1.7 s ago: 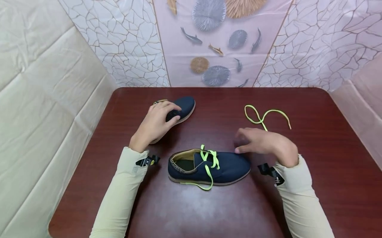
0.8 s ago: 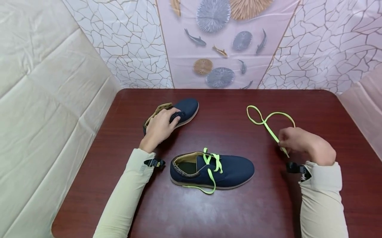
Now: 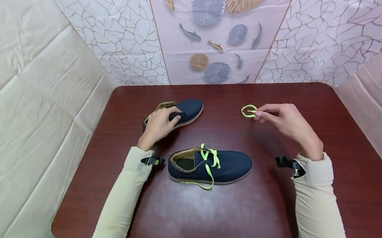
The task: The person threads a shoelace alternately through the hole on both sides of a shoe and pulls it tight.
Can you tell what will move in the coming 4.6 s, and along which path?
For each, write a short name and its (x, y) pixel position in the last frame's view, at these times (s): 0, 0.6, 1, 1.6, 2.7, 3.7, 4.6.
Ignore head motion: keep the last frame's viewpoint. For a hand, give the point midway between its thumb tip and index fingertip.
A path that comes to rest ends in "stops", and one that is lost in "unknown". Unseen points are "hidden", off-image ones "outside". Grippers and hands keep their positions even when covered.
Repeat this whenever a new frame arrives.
navy blue shoe: (178, 116) (190, 122) (193, 125) (194, 131) (194, 131) (194, 135) (193, 136)
neon green shoelace: (251, 114) (247, 128) (258, 120) (250, 128) (243, 132) stops
left hand: (186, 115) (196, 123) (195, 124) (198, 124) (202, 132) (201, 127) (203, 131)
right hand: (259, 116) (239, 113) (225, 121) (216, 134) (209, 142) (206, 140) (207, 134)

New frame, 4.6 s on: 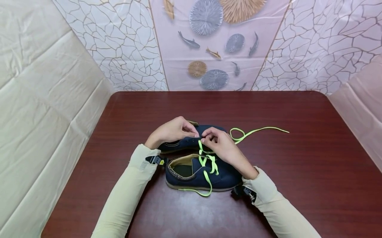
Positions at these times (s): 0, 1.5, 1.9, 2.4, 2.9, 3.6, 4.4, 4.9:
neon green shoelace: (241, 138) (200, 143) (198, 139) (198, 137) (203, 144) (208, 144) (208, 145) (204, 144)
left hand: (201, 136) (190, 103) (176, 91) (172, 90) (198, 113) (200, 119) (198, 124) (199, 123)
right hand: (205, 139) (205, 141) (206, 143) (206, 140) (196, 119) (199, 125) (204, 132) (203, 134)

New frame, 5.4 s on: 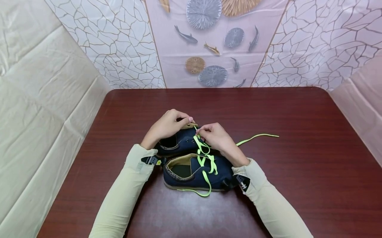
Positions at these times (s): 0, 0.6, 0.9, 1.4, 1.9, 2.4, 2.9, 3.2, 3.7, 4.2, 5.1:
neon green shoelace: (202, 143) (202, 143) (202, 144) (201, 141) (196, 135) (195, 132) (193, 128) (193, 127) (192, 125) (193, 126) (196, 134)
left hand: (197, 121) (195, 124) (197, 126) (192, 112) (182, 99) (177, 93) (167, 87) (158, 84) (145, 81) (143, 79) (200, 128)

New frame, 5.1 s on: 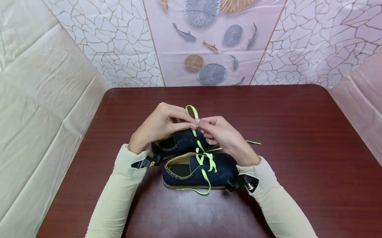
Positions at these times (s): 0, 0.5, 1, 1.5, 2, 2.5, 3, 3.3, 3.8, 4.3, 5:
navy blue shoe: (188, 139) (187, 139) (189, 132) (188, 127) (188, 130) (188, 129) (188, 129) (187, 129) (186, 131) (186, 132) (189, 134)
neon green shoelace: (195, 132) (195, 132) (198, 128) (197, 127) (197, 130) (197, 127) (195, 123) (195, 122) (195, 123) stops
left hand: (199, 126) (181, 148) (185, 139) (182, 132) (195, 123) (200, 113) (198, 103) (196, 96) (191, 124) (192, 130) (197, 129)
right hand: (199, 125) (201, 123) (206, 119) (207, 118) (205, 114) (206, 113) (207, 115) (206, 116) (202, 122) (201, 128) (202, 132)

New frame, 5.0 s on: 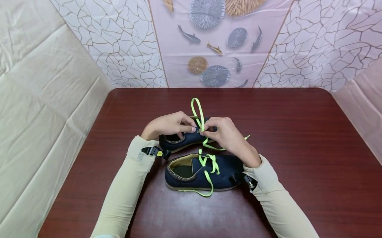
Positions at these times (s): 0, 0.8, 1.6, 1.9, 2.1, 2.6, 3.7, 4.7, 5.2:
neon green shoelace: (201, 126) (199, 127) (193, 128) (194, 126) stops
left hand: (200, 130) (197, 129) (184, 116) (180, 109) (177, 103) (175, 94) (167, 82) (191, 99) (186, 114)
right hand: (205, 134) (203, 134) (200, 139) (199, 139) (198, 138) (197, 135) (200, 133) (192, 107) (196, 106)

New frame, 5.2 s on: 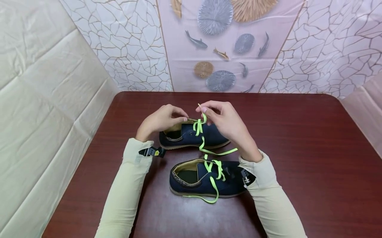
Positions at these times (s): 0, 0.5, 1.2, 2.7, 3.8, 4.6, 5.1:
navy blue shoe: (195, 134) (195, 135) (201, 140) stops
neon green shoelace: (200, 129) (201, 131) (207, 136) (209, 145) (206, 137) stops
left hand: (192, 118) (194, 119) (201, 121) (200, 123) (193, 106) (187, 96) (188, 94)
right hand: (202, 110) (202, 122) (206, 129) stops

